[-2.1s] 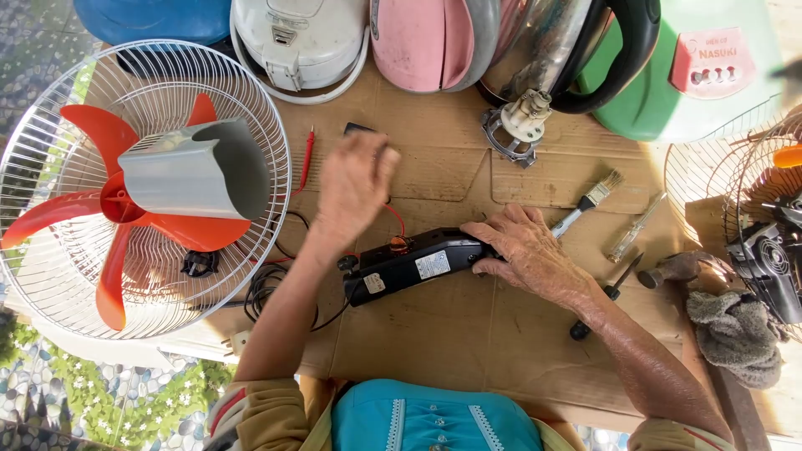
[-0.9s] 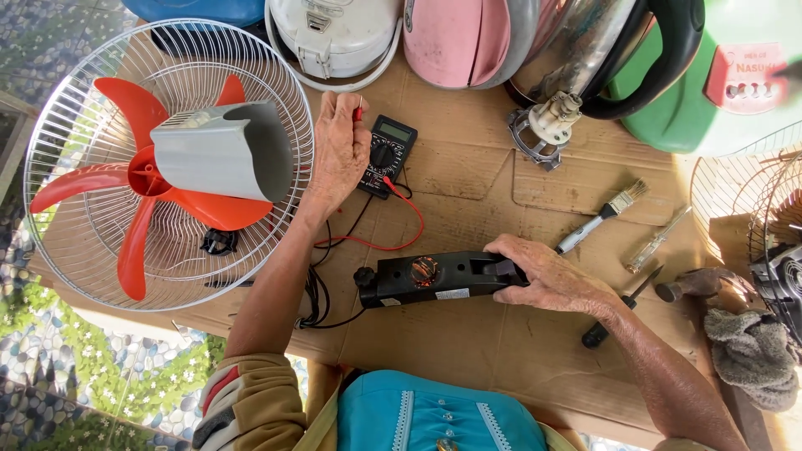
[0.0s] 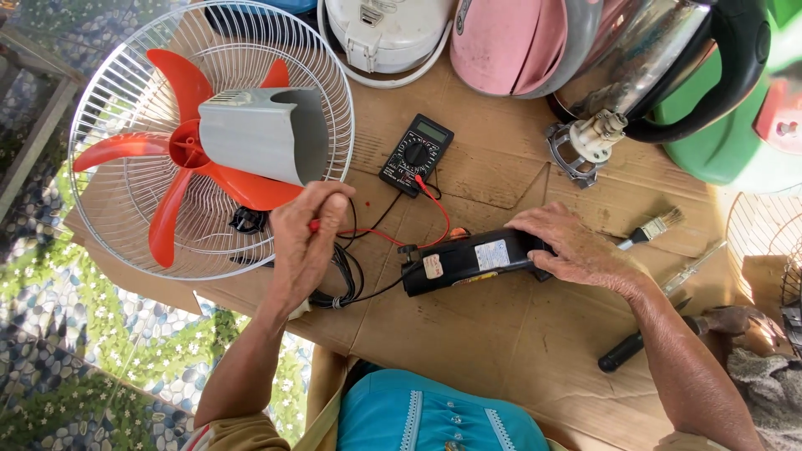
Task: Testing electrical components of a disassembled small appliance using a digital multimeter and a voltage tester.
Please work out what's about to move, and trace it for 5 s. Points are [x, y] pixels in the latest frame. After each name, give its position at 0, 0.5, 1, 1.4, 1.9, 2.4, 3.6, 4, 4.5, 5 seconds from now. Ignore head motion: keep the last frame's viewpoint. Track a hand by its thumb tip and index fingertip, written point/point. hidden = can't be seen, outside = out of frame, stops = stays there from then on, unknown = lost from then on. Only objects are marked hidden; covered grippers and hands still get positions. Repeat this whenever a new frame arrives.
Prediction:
red test probe: [315, 225] [213, 253] [184, 301] [288, 206] [353, 186] [350, 156] [397, 156] [401, 145] [409, 150] [422, 141]
black test probe: hidden hidden hidden hidden hidden [396, 173] [471, 156] [465, 144] [467, 117] [454, 126]
left hand: [337, 199]/[351, 196] [257, 208]/[273, 189] [255, 244]/[275, 207] [326, 168]/[347, 159] [399, 180]/[391, 180] [372, 121]/[387, 136] [390, 168]/[388, 158] [386, 166]/[392, 144] [407, 166]/[401, 158] [416, 159]/[410, 147]
right hand: [529, 257]/[500, 226] [394, 253]/[384, 237] [346, 232]/[347, 231] [358, 198]/[360, 200] [429, 150]/[424, 150] [438, 224]/[431, 158] [473, 167]/[470, 144] [458, 143]/[472, 140] [457, 133]/[452, 131] [450, 141]/[450, 128]

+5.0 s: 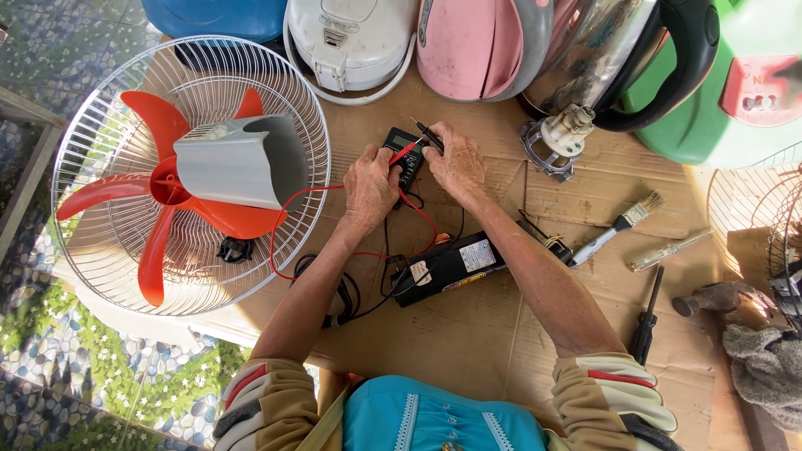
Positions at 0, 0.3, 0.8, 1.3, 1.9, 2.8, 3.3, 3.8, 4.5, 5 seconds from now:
black plastic fan column housing: [461, 262] [461, 262] [461, 262] [461, 262] [461, 262] [461, 262] [461, 262] [471, 254] [457, 235] [465, 231]
red test probe: [401, 153] [404, 153] [403, 152] [394, 142] [387, 150] [381, 166] [425, 189] [461, 251] [434, 214] [446, 210]
black test probe: [430, 135] [432, 133] [434, 134] [439, 144] [437, 157] [432, 169] [495, 166] [576, 270] [584, 239] [575, 218]
left hand: [398, 172]/[390, 160] [396, 170]/[393, 158] [398, 170]/[395, 158] [381, 158]/[384, 144] [371, 169]/[375, 164] [369, 177]/[368, 174] [404, 199]/[415, 194] [451, 280]/[455, 240] [428, 276]/[428, 210] [437, 269]/[440, 207]
right hand: [427, 150]/[427, 137] [427, 150]/[423, 139] [427, 149]/[426, 140] [452, 150]/[441, 141] [445, 165]/[445, 156] [441, 177]/[436, 169] [512, 175]/[502, 158] [581, 283]/[580, 266] [575, 236]/[567, 231] [576, 224]/[568, 224]

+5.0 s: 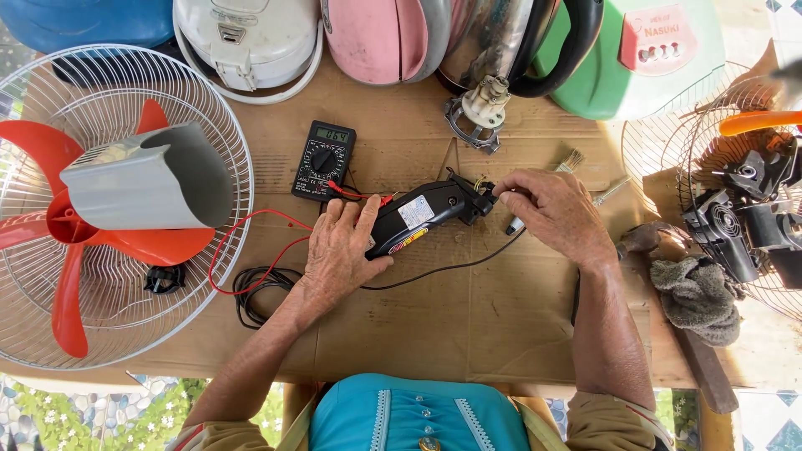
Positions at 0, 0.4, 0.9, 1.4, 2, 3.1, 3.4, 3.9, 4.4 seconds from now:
black plastic fan column housing: [406, 218] [423, 216] stops
red test probe: [383, 200] [443, 195] [465, 183] [470, 182] [466, 182] [467, 181] [462, 181] stops
black test probe: [504, 189] [526, 173] [511, 181] [512, 182] [507, 177] [503, 180] [506, 182] [520, 179] [516, 183]
left hand: [385, 261]/[375, 198] [422, 198]/[440, 193] [444, 189]/[449, 184] [454, 191]/[456, 185] [452, 189]/[453, 182] [451, 184]/[450, 184] stops
right hand: [506, 195]/[499, 196] [533, 184]/[526, 176] [524, 181]/[511, 179] [521, 179]/[512, 179] [515, 178]/[506, 177] [522, 176]/[510, 176] [534, 179]/[520, 178] [541, 173]/[527, 174] [541, 177]/[527, 178]

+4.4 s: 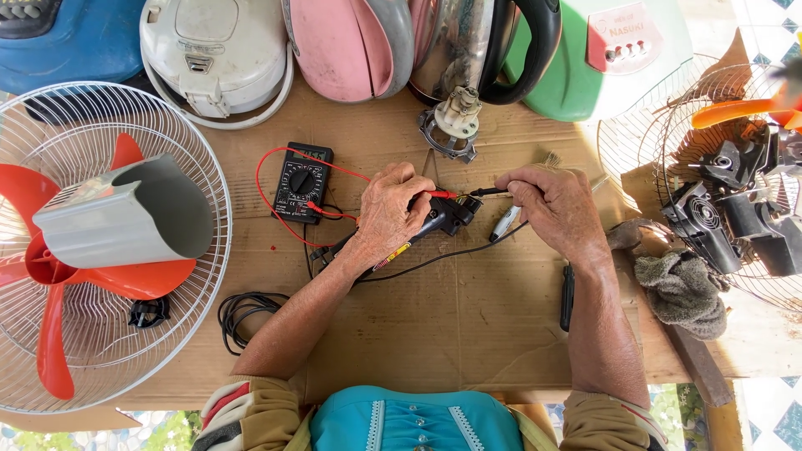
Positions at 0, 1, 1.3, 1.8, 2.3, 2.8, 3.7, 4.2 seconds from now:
right hand: [515, 185]/[502, 186] [513, 185]/[497, 185] [505, 189]/[492, 189] [514, 210]/[508, 199] [519, 208]/[514, 202] [514, 206]/[509, 200] [516, 209]/[509, 203] [512, 213]/[507, 206]

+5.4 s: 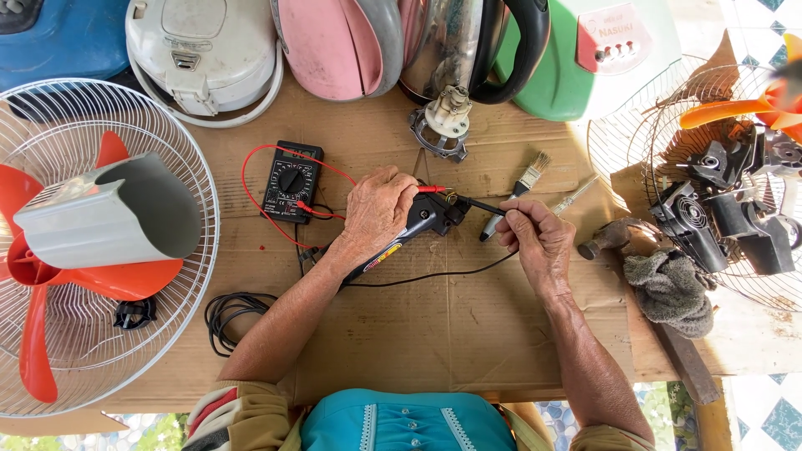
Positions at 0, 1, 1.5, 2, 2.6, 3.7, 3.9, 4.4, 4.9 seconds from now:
black test probe: [484, 207] [495, 203] [487, 204] [473, 203] [469, 209] [461, 215] [471, 217] stops
left hand: [415, 189]/[413, 191] [412, 187]/[410, 191] [413, 188]/[412, 191] [411, 187]/[408, 191] [401, 192]/[397, 196] [406, 194]/[403, 197] [406, 194]/[405, 197] stops
right hand: [510, 209]/[502, 208] [524, 210]/[517, 209] [514, 210]/[507, 211] [495, 215]/[489, 209] [495, 221]/[488, 215] [484, 231]/[477, 223] [496, 227]/[488, 221] [502, 225]/[494, 221] [496, 227]/[488, 222]

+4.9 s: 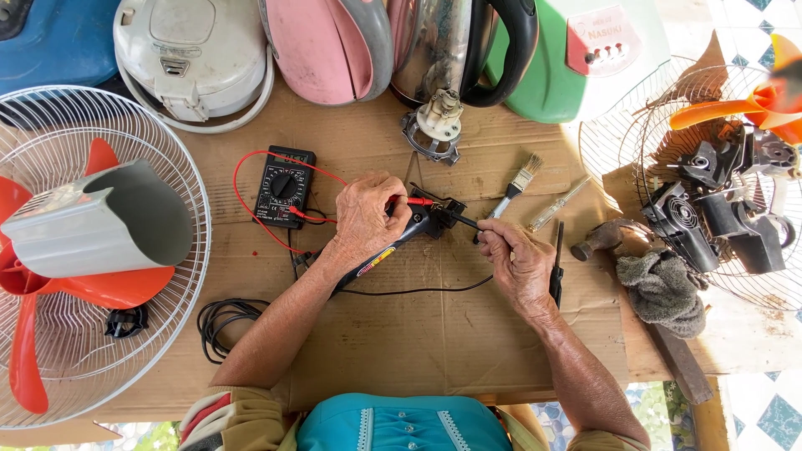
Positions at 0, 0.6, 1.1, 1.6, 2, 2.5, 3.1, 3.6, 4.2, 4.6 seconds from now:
black test probe: [464, 220] [474, 217] [473, 217] [477, 216] [491, 211] [471, 212] [474, 214] stops
right hand: [488, 230]/[481, 225] [498, 220]/[488, 217] [502, 224]/[494, 223] [503, 218]/[494, 216] [519, 218]/[512, 217] [498, 223]/[492, 220] stops

